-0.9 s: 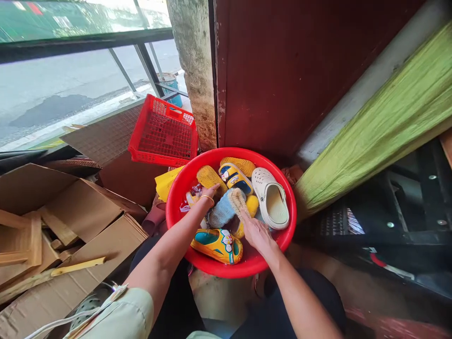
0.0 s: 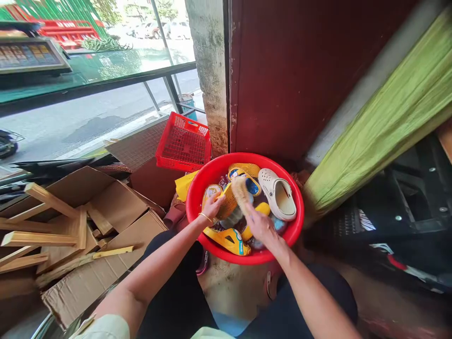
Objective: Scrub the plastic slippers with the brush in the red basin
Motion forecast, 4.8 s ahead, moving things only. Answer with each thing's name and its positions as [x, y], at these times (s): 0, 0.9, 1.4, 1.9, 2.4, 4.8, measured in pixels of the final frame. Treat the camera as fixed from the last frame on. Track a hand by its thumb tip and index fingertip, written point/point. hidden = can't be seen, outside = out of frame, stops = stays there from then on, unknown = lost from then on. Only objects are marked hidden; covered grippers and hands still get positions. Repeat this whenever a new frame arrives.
wooden scrub brush: [242, 194] [261, 193] [259, 204] [242, 213] [249, 215] [225, 207]
yellow plastic slipper: [257, 216] [257, 216] [251, 215] [247, 203] [241, 211] [245, 209]
left hand: [225, 193]/[226, 193] [228, 191]/[224, 191] [254, 226]/[252, 207] [239, 199]/[242, 202] [240, 199]/[238, 207] unknown
right hand: [248, 220]/[245, 204] [265, 210]/[264, 199] [265, 224]/[263, 211] [249, 234]/[245, 217] [254, 238]/[251, 222] [237, 234]/[231, 218]

